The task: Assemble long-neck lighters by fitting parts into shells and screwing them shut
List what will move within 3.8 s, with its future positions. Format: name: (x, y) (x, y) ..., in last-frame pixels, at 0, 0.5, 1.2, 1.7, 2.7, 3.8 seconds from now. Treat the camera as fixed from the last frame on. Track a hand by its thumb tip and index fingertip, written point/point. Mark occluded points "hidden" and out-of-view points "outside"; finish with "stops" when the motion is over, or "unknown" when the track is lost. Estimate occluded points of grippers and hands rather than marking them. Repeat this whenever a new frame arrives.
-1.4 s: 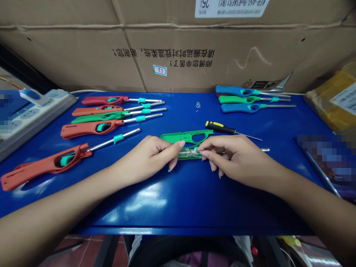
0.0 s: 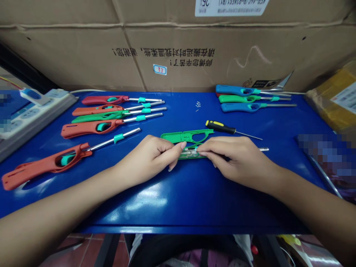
left hand: (188, 147)/(172, 170) (187, 148)/(174, 172) (186, 153)/(188, 147) (186, 155)/(186, 148) (187, 155)/(189, 147) (179, 157)/(180, 154)
right hand: (206, 151)/(196, 157) (206, 155)/(194, 161) (202, 151)/(199, 154) (202, 151)/(198, 151) (202, 147)/(198, 154) (201, 154)/(192, 150)

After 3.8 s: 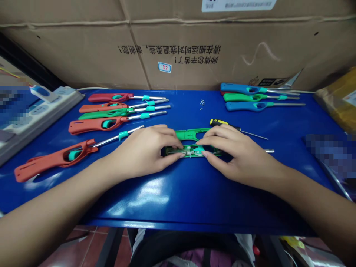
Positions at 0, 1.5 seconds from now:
right hand: (205, 152)/(196, 148) (201, 157)/(188, 150)

